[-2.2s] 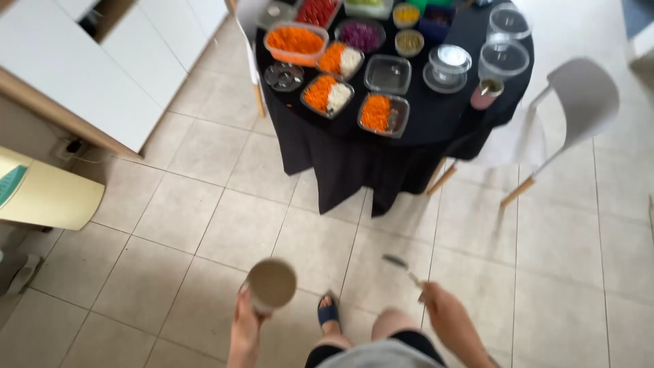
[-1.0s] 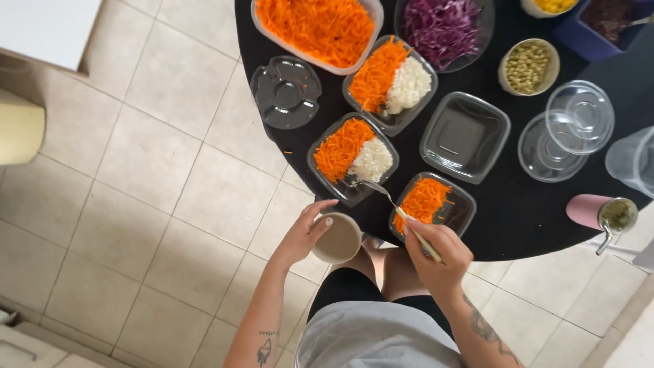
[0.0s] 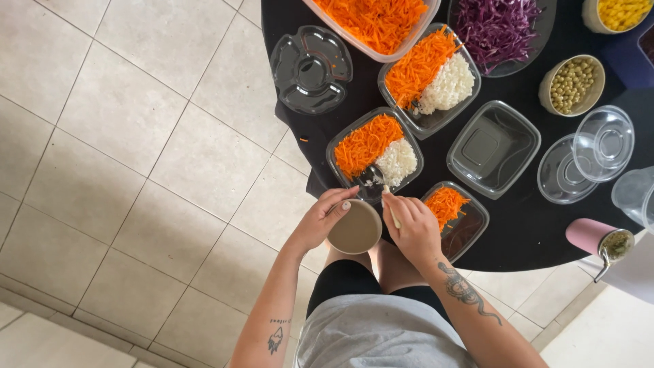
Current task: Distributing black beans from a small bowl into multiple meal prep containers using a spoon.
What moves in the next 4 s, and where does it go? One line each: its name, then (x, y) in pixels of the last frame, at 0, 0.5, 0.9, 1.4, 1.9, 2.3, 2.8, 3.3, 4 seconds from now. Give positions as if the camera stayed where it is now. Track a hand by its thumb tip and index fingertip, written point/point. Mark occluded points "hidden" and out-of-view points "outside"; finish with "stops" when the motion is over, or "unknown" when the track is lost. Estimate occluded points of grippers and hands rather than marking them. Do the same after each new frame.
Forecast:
small beige bowl: (355, 227) (354, 227) (355, 225) (413, 183) (412, 182) (422, 180) (412, 194) (521, 168) outside
spoon with cream handle: (387, 194) (388, 201) (463, 155) (442, 134) (443, 121) (460, 132) (498, 208) (546, 244) (590, 207)
left hand: (352, 204)/(358, 191) (351, 204)/(357, 190) (350, 200)/(358, 189) (424, 162)/(420, 157) (429, 162)/(421, 152) (437, 155)/(431, 151) (427, 162)/(394, 153) (520, 142)/(514, 138) (653, 39)/(616, 32)
right hand: (387, 205)/(382, 197) (386, 213)/(382, 205) (474, 167)/(474, 157) (447, 132)/(443, 126) (451, 120)/(448, 113) (486, 140)/(489, 129) (533, 239)/(530, 226) (580, 261)/(584, 255) outside

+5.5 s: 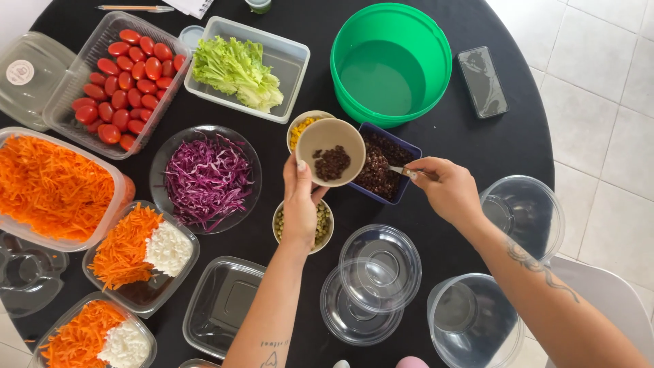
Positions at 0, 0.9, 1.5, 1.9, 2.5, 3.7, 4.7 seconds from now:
small beige bowl: (330, 152) (359, 161) (340, 151) (328, 151) (365, 159) (334, 162) outside
spoon with wooden handle: (408, 172) (425, 149) (406, 175) (418, 165) (407, 160) (421, 168) outside
left hand: (297, 165)/(297, 151) (325, 166)/(325, 151) (308, 164)/(310, 149) (298, 165)/(295, 148) (330, 166)/(331, 147) (301, 175)/(300, 158) outside
right hand: (416, 176)/(410, 171) (456, 165)/(437, 148) (410, 176)/(402, 170) (431, 176)/(426, 167) (441, 180)/(414, 164) (432, 176)/(428, 167) outside

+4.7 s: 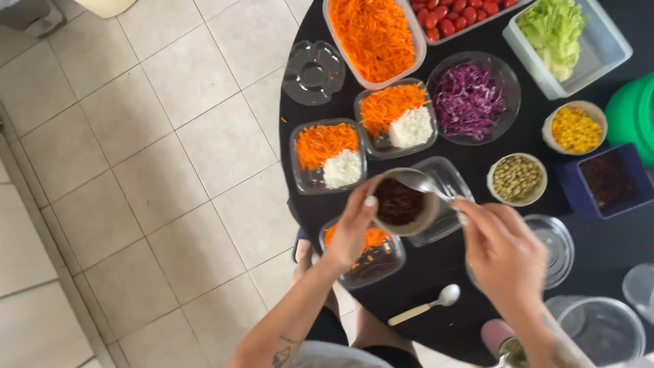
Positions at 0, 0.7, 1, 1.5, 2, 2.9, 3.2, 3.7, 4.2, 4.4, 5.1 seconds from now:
small beige bowl: (404, 201) (282, 163) (283, 160) (279, 158) (273, 154) (284, 156) (280, 153) (274, 152) (284, 158) stops
spoon with wooden handle: (446, 197) (296, 187) (305, 186) (318, 185) (324, 182) (306, 186) (318, 184) (327, 182) (313, 165) (303, 187) (317, 188)
left hand: (370, 200)/(376, 180) (257, 156)/(268, 149) (257, 155)/(270, 147) (254, 153)/(266, 144) (246, 150)/(255, 142) (259, 152)/(269, 141) (253, 149)/(264, 140) (248, 146)/(259, 138) (259, 147)/(272, 140) stops
right hand: (470, 214)/(455, 202) (300, 195)/(297, 185) (308, 195)/(307, 184) (322, 201)/(321, 187) (332, 205)/(325, 190) (311, 193)/(309, 183) (325, 196)/(322, 184) (334, 207)/(329, 190) (325, 187)/(316, 171) (311, 196)/(305, 186) (322, 199)/(320, 185)

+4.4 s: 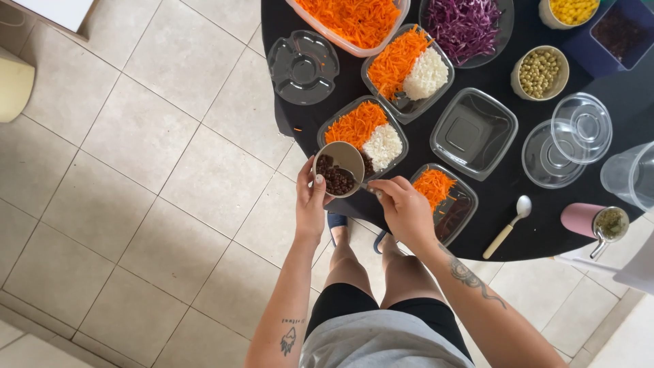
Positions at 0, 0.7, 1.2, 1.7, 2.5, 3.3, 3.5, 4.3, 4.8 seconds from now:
small beige bowl: (338, 170) (335, 168) (322, 166) (317, 164) (338, 165) (328, 157) (319, 157) (319, 158) (338, 163)
spoon with wooden handle: (368, 188) (387, 182) (382, 170) (390, 170) (370, 182) (392, 176) (391, 174) (390, 172) (372, 167)
left hand: (317, 174)/(312, 159) (313, 179)/(307, 163) (299, 178)/(295, 161) (294, 176)/(289, 160) (321, 169)/(313, 154) (308, 169)/(300, 153) (299, 171)/(291, 155) (296, 169)/(290, 153) (318, 167)/(312, 148)
right hand: (380, 193)/(370, 186) (398, 190)/(389, 178) (400, 191)/(389, 176) (411, 186)/(397, 174) (385, 190)/(372, 181) (407, 187)/(398, 175) (405, 187)/(394, 174) (414, 186)/(396, 175) (396, 176)/(377, 171)

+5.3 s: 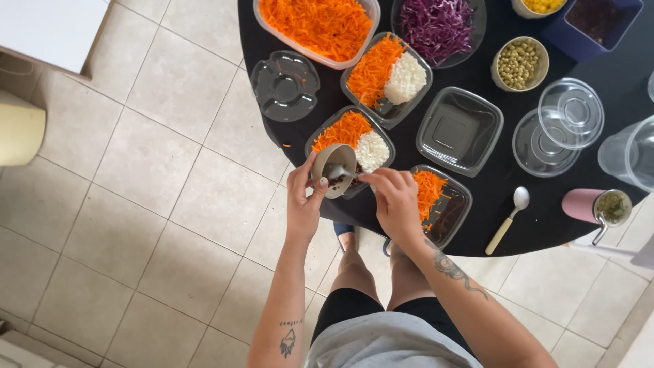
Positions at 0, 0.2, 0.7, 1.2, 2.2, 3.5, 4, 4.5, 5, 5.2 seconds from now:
small beige bowl: (333, 171) (336, 169) (344, 170) (350, 168) (296, 168) (384, 178) (443, 170) (477, 138) (587, 24) (606, 16)
spoon with wooden handle: (360, 176) (371, 181) (382, 175) (374, 185) (380, 178) (630, 6) (619, 22) (617, 26) outside outside
left hand: (324, 177)/(312, 154) (334, 179)/(319, 153) (349, 186)/(334, 158) (352, 187)/(340, 156) (284, 182)/(267, 163) (379, 198)/(364, 183) (440, 184)/(413, 167) (472, 150)/(446, 137) (575, 24)/(547, 20) (588, 17)/(562, 14)
right hand: (381, 187)/(358, 179) (393, 191)/(373, 184) (396, 185)/(379, 176) (393, 192)/(377, 188) (392, 183)/(383, 179) outside/(631, 4) (636, 28)/(616, 22) (625, 28)/(614, 24) outside outside

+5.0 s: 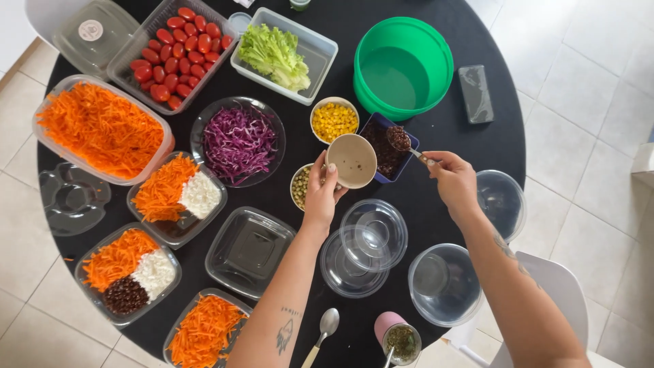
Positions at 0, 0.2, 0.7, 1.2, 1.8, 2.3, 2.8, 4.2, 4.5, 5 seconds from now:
small beige bowl: (350, 162) (364, 157) (229, 251) (47, 344) (53, 345) (62, 339) (61, 340) (102, 331) (223, 280) (50, 285)
spoon with wooden handle: (422, 156) (432, 154) (260, 265) (114, 313) (126, 293) (123, 313) (138, 315) (264, 305) (415, 226) hidden
left hand: (331, 164)/(324, 153) (340, 160)/(336, 149) (191, 268)/(206, 238) outside/(26, 348) outside/(35, 346) (22, 367)/(44, 339) outside/(44, 340) (55, 363)/(78, 323) (185, 297)/(197, 267) (20, 322)/(29, 301)
right hand: (430, 165)/(425, 156) (445, 164)/(438, 153) (273, 267)/(263, 257) (128, 321)/(118, 307) (155, 302)/(125, 298) (137, 319)/(124, 313) (149, 323)/(140, 312) (277, 333)/(269, 308) (426, 240)/(422, 224) unknown

